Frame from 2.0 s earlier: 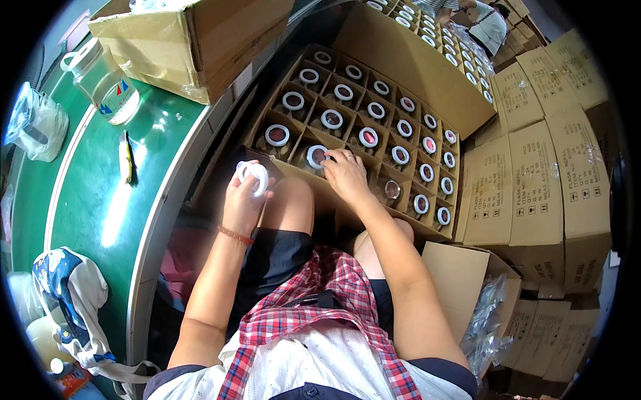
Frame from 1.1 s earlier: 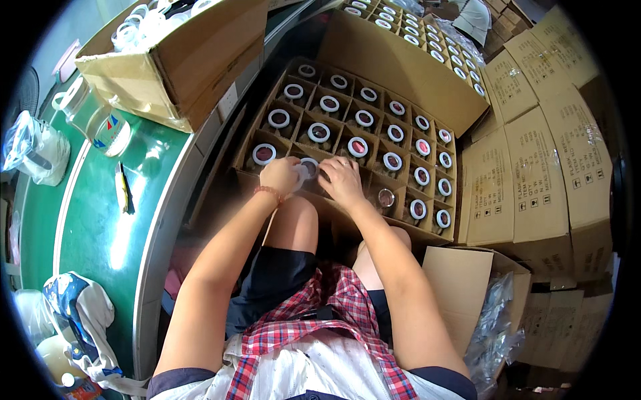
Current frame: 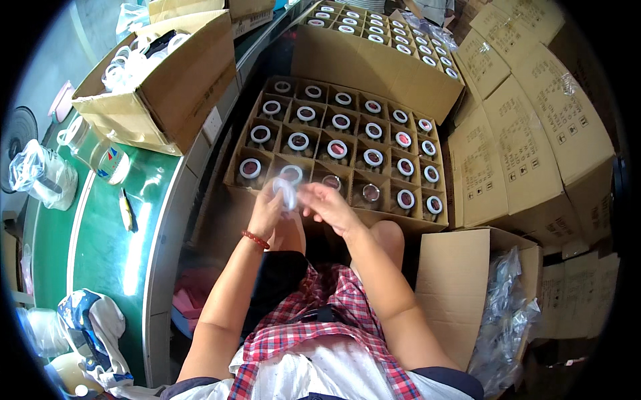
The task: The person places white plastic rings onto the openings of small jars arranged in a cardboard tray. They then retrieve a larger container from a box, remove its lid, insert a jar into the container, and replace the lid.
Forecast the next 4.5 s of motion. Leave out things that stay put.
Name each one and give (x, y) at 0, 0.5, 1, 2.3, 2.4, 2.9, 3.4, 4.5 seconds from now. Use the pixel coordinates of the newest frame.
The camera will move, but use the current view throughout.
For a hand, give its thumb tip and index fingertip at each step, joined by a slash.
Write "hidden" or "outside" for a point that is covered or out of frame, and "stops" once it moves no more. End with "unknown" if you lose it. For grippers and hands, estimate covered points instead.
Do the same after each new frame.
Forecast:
white plastic ring: hidden (321, 194) (306, 218) (331, 186) stops
white plastic ring: hidden hidden hidden (291, 225) (292, 225) (306, 224) (384, 175) (373, 194)
bunch of white plastic rings: (284, 194) (262, 211) (288, 241) (276, 244) (277, 244) (296, 244) (245, 185) hidden
left hand: (284, 188)/(290, 178) (268, 196)/(274, 186) (297, 217)/(302, 223) (288, 224)/(291, 227) (289, 224)/(292, 228) (305, 224)/(307, 226) (245, 181)/(258, 161) (155, 69)/(159, 45)
right hand: (300, 193)/(296, 194) (333, 198)/(328, 195) (315, 235)/(315, 229) (335, 197)/(336, 193) (338, 198)/(339, 195) (323, 230)/(316, 224) (383, 184)/(384, 180) (372, 201)/(364, 190)

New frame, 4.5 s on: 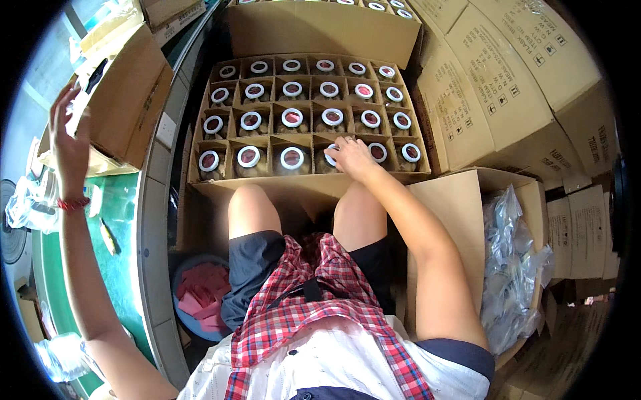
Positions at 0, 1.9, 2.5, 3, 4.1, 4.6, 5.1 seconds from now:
white plastic ring: (335, 155) (359, 158) stops
bunch of clear plastic bags: (513, 265) (497, 244) (494, 223) (513, 242) (502, 263) (512, 276) (503, 249)
left hand: (84, 108)/(80, 87) (485, 222)/(492, 219) (478, 200)/(489, 188) (516, 204)/(519, 199) (490, 238)/(498, 236) (510, 262)/(523, 249) (492, 200)/(495, 203)
right hand: (339, 162)/(328, 153) (503, 269)/(507, 264) (508, 233)/(508, 229) (518, 225)/(517, 221) (505, 294)/(524, 296) (515, 265)/(516, 255) (507, 311)/(522, 292)

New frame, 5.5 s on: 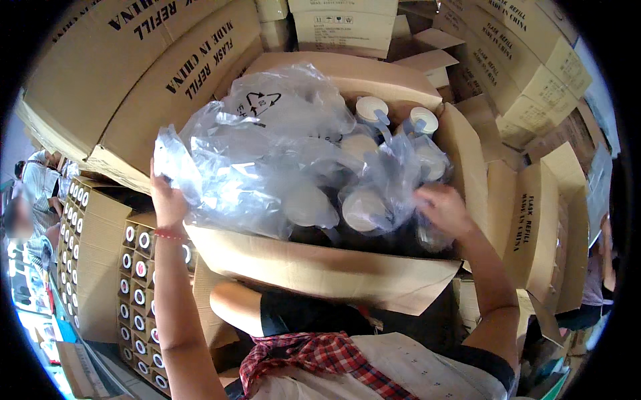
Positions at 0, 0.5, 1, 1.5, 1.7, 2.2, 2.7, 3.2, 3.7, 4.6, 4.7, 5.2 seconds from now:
bunch of clear plastic bags: (265, 155) (285, 168) (301, 173) (215, 173) (218, 184) (209, 235) (204, 240) (183, 225) (190, 232) (186, 233) (176, 237) hidden
cream flask jug with blue handle: hidden hidden hidden (399, 161) (399, 161) (399, 161) (399, 161) (399, 161) (399, 161) (418, 209) (413, 214) (190, 319)
left hand: (185, 174)/(173, 155) (225, 194)/(228, 156) (260, 183)/(249, 150) (128, 204)/(132, 197) (139, 198)/(143, 195) (185, 236)/(191, 233) (173, 221)/(179, 219) (155, 248)/(135, 223) (153, 234)/(153, 232) (164, 247)/(160, 233) (155, 255)/(144, 242) outside/(170, 381)
right hand: (423, 205)/(420, 194) (410, 161)/(403, 151) (260, 167)/(243, 148) (228, 246)/(222, 235) (336, 170)/(331, 164) (303, 148)/(287, 108) (314, 124)/(309, 120) (167, 235)/(155, 225) (234, 248)/(224, 241) (423, 221)/(428, 184) (439, 210)/(440, 169) (259, 262)/(243, 254)

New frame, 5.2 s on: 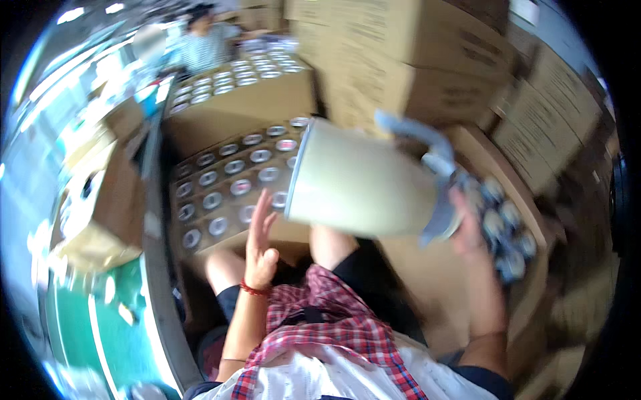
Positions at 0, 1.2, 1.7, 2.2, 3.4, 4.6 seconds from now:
cream flask jug with blue handle: (369, 185) (307, 244) (300, 247) (290, 258) (290, 253) (291, 249)
round blue-grey lid: (298, 168) (304, 210) (291, 212) (282, 219) (294, 212) (217, 187)
left hand: (278, 239)/(268, 197) (282, 209)/(284, 215) (264, 206)/(275, 191) (244, 212)/(255, 196) (359, 242)/(351, 199) (212, 201)/(221, 195)
right hand: (456, 199)/(440, 193) (301, 191)/(286, 201) (292, 179)/(273, 194) (287, 191)/(276, 202) (259, 190)/(247, 206) (328, 195)/(328, 187)

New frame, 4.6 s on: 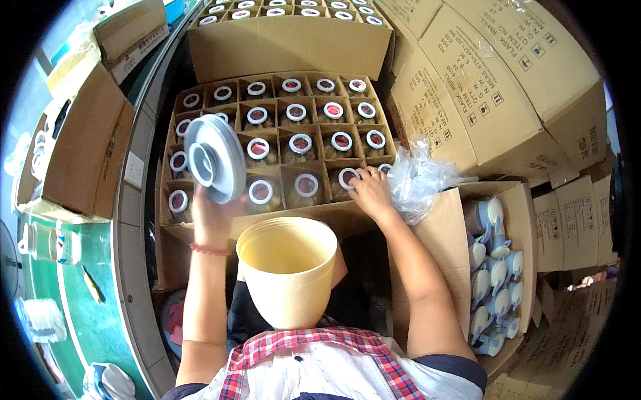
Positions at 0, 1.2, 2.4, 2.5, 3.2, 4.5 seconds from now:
round blue-grey lid: (214, 158) (209, 142) (214, 188) (214, 188) (284, 203) (295, 228)
silvery glass jar with white ring: (348, 182) (276, 155) (278, 230) (276, 230) (282, 229) hidden
left hand: (204, 177)/(218, 169) (237, 142)/(271, 133) (200, 211)/(213, 201) (200, 213)/(209, 201) (245, 202)/(267, 201) (252, 230)/(267, 237)
right hand: (351, 191)/(354, 182) (304, 155)/(307, 123) (298, 239)/(298, 222) (290, 240)/(297, 224) (328, 202)/(310, 197) (322, 191)/(290, 205)

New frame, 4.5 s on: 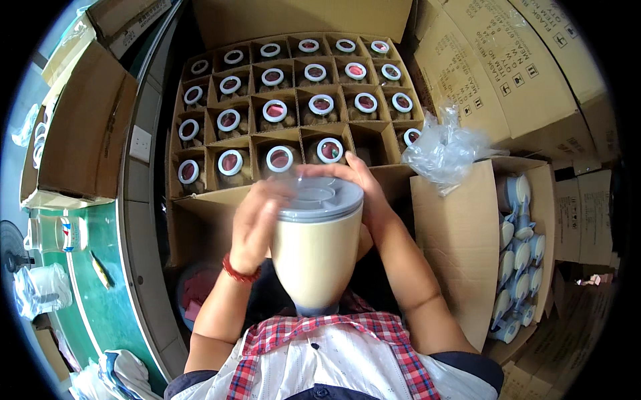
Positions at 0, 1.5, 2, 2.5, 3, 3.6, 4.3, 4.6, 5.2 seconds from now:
cream flask jug with blue handle: (316, 255) (336, 256) (350, 255) (343, 260) (348, 255) (329, 262) (321, 261) (330, 259) (329, 296)
round blue-grey lid: (317, 198) (350, 200) (373, 203) (319, 190) (352, 195) (336, 209) (318, 209) (337, 204) (351, 284)
left hand: (268, 201)/(284, 208) (336, 224)/(339, 213) (355, 207)/(353, 194) (372, 209)/(351, 205) (366, 218)/(359, 208) (328, 238)/(325, 231) (294, 225)/(301, 230) (306, 226)/(318, 219) (313, 226)/(331, 229)
right hand: (347, 156)/(310, 172) (346, 147)/(311, 172) (375, 150)/(333, 152) (385, 159)/(338, 153) (348, 140)/(307, 165) (349, 153)/(304, 165) (360, 171)/(315, 168) (345, 175)/(321, 193) (354, 301)/(368, 275)

